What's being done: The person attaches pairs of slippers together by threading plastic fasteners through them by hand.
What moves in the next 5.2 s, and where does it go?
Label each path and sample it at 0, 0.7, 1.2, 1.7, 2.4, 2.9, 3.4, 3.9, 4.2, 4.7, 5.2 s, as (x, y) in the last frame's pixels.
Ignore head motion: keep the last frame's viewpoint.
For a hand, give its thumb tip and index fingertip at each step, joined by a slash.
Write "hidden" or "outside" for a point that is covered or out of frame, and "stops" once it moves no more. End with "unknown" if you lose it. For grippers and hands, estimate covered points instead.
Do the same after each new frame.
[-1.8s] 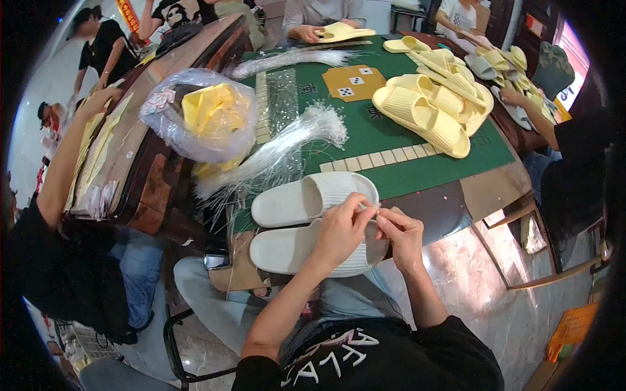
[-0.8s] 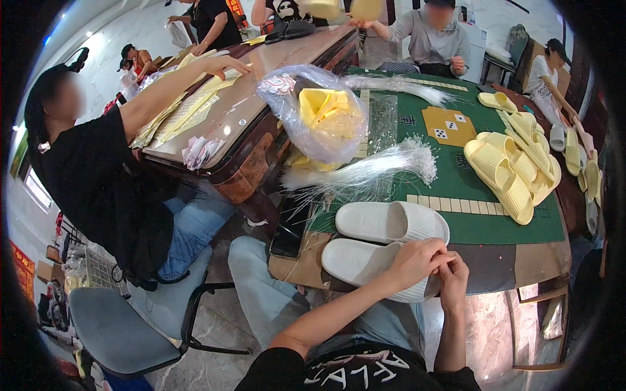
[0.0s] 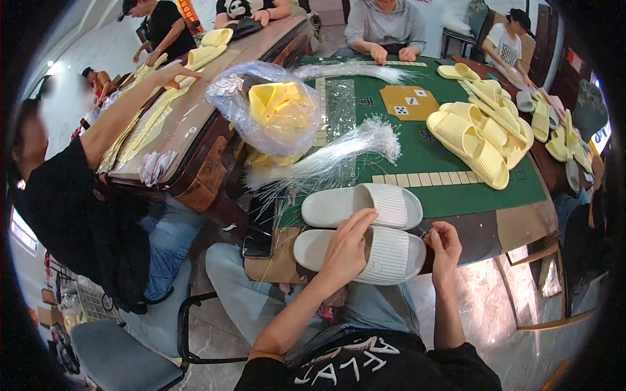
white slipper: (364, 205) (345, 164) (262, 56) (101, 64) stops
white slipper: (362, 253) (356, 233) (180, 92) (198, 91) stops
yellow slipper: (455, 137) (455, 137) (455, 137) (455, 137) (442, 140) (376, 227) (332, 272) (347, 270) (347, 271) (349, 268) (353, 263)
yellow slipper: (482, 161) (482, 161) (482, 161) (482, 161) (471, 169) (427, 218) (422, 215) (370, 225) stops
clear plastic fastener: hidden hidden hidden (305, 163) (343, 218) hidden hidden hidden hidden hidden hidden
left hand: (362, 238)/(374, 214) (350, 198)/(357, 184) (222, 64)/(207, 40) (298, 171)/(303, 160) (354, 243)/(367, 234) (402, 268)/(418, 249) (359, 265)/(370, 247) (382, 264)/(368, 225) (382, 263)/(369, 237) (383, 260)/(369, 233) (384, 258)/(376, 227)
right hand: (433, 232)/(434, 226) (450, 227)/(445, 227) (440, 229)/(435, 227) (461, 215)/(457, 208) (493, 185)/(489, 183) (457, 206)/(454, 199) (469, 207)/(466, 201) (414, 200)/(415, 197) (388, 193)/(388, 187) (468, 206)/(472, 205) (456, 223)/(456, 223)

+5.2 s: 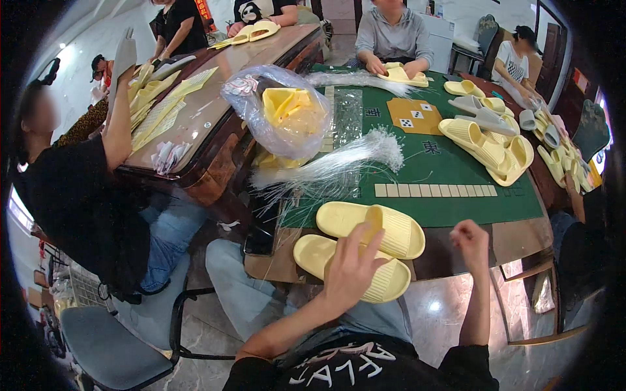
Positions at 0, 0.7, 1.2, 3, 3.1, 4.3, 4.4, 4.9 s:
clear plastic fastener: hidden (391, 271) (406, 241) (409, 245) (410, 245) (368, 232) (345, 230) (363, 266)
left hand: (383, 261)/(378, 231) (376, 277)/(375, 277) (369, 234)/(368, 233) (379, 229)/(381, 226) (379, 229)/(381, 226) (328, 219)/(330, 216) (304, 222)/(303, 219) (324, 245)/(328, 254)
right hand: (455, 233)/(455, 233) (406, 273)/(408, 271) (416, 235)/(413, 245) (411, 238)/(403, 239) (411, 237)/(403, 239) (425, 266)/(418, 266) (422, 268)/(416, 266) (409, 295)/(406, 292)

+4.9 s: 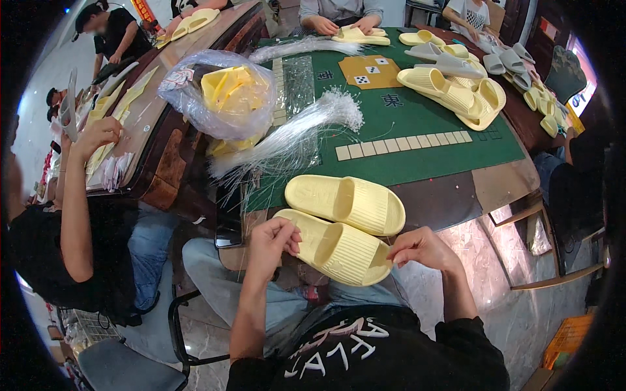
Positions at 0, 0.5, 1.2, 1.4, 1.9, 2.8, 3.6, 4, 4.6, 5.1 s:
yellow slipper: (335, 248) (335, 248) (330, 243) (320, 230) (328, 233) stops
clear plastic fastener: (337, 238) (346, 244) (374, 243) (367, 223) (379, 200) (385, 200) (386, 193) (385, 192) (384, 198) (383, 200)
left hand: (291, 223)/(298, 231) (312, 230)/(315, 239) (346, 233)/(352, 230) (328, 213)/(333, 207) (373, 198)/(380, 180) (378, 198)/(377, 198) (377, 204)/(380, 194) (377, 205)/(380, 194) (379, 209)/(381, 200) (375, 217)/(377, 201)
right hand: (393, 260)/(390, 256) (385, 259)/(382, 249) (379, 255)/(382, 248) (372, 231)/(375, 227) (383, 208)/(386, 205) (387, 209)/(384, 212) (387, 206)/(385, 189) (388, 207)/(384, 190) (392, 206)/(386, 196) (388, 209)/(385, 199)

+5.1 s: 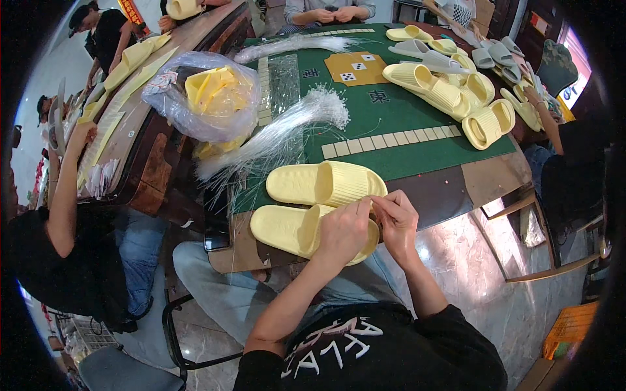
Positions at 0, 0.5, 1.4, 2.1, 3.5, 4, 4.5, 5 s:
yellow slipper: (315, 233) (315, 233) (315, 236) (308, 220) (95, 126) stops
yellow slipper: (326, 184) (326, 184) (327, 188) (307, 154) (124, 102) stops
yellow slipper: (407, 77) (407, 77) (407, 77) (407, 77) (407, 77) (410, 77) (343, 173) (314, 245)
yellow slipper: (443, 95) (443, 95) (443, 95) (443, 95) (443, 95) (443, 95) (394, 141) (384, 150)
clear plastic fastener: hidden hidden hidden hidden (310, 200) (284, 203) hidden hidden
left hand: (362, 215)/(364, 199) (362, 217)/(366, 202) (308, 209)/(313, 181) (307, 191)/(313, 180) (306, 216)/(313, 206) (307, 219)/(314, 206) (332, 230)/(346, 208) (355, 263)/(346, 255)
right hand: (376, 206)/(373, 197) (376, 209)/(373, 199) (388, 201)/(387, 194) (408, 187)/(399, 183) (444, 126)/(434, 128) (453, 106)/(441, 111) (425, 139)/(410, 156) (427, 148)/(420, 146)

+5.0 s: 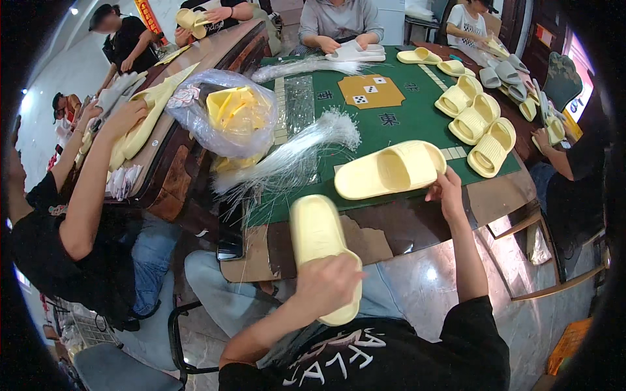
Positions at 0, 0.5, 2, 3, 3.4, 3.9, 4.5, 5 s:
yellow slipper: (391, 170) (325, 206) stops
clear plastic fastener: hidden hidden (368, 249) (362, 201) (366, 204) (309, 211) (325, 235) (350, 237)
left hand: (361, 276)/(353, 268) (327, 237)/(314, 212) (365, 294)/(364, 287) (333, 205)/(341, 197) (336, 203)/(341, 197) (267, 224)/(268, 221) (272, 240)/(277, 245) (320, 241)/(328, 244)
right hand: (433, 168)/(427, 167) (382, 192)/(392, 210) (369, 211)/(367, 215) (366, 200)/(367, 198) (369, 210)/(372, 205) (386, 199)/(387, 204) (387, 223)/(383, 225) (381, 231)/(377, 230)

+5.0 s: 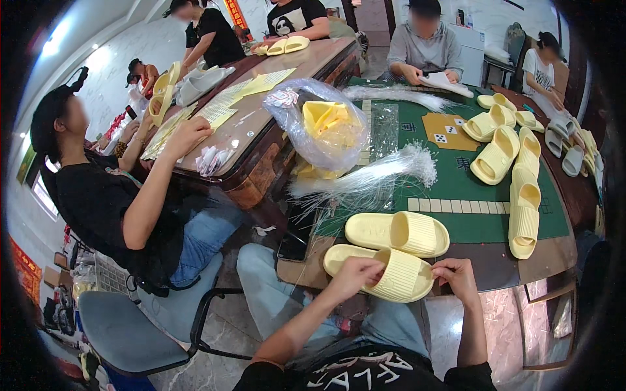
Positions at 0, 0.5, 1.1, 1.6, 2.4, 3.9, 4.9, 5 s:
clear plastic fastener: (406, 268) (422, 278) (422, 250) (428, 254) (421, 247) (431, 256) hidden hidden
left hand: (379, 265)/(384, 270) (405, 274)/(412, 262) (395, 249)/(397, 240) (426, 255)/(427, 253) (418, 246)/(414, 251) (428, 259)/(424, 256) (373, 255)/(379, 240) (378, 263)/(389, 245)
right hand: (435, 269)/(432, 268) (424, 282)/(424, 275) (447, 257)/(448, 257) (428, 263)/(427, 267) (424, 262)/(422, 252) (427, 257)/(425, 258) (457, 251)/(455, 249) (457, 252)/(455, 250)

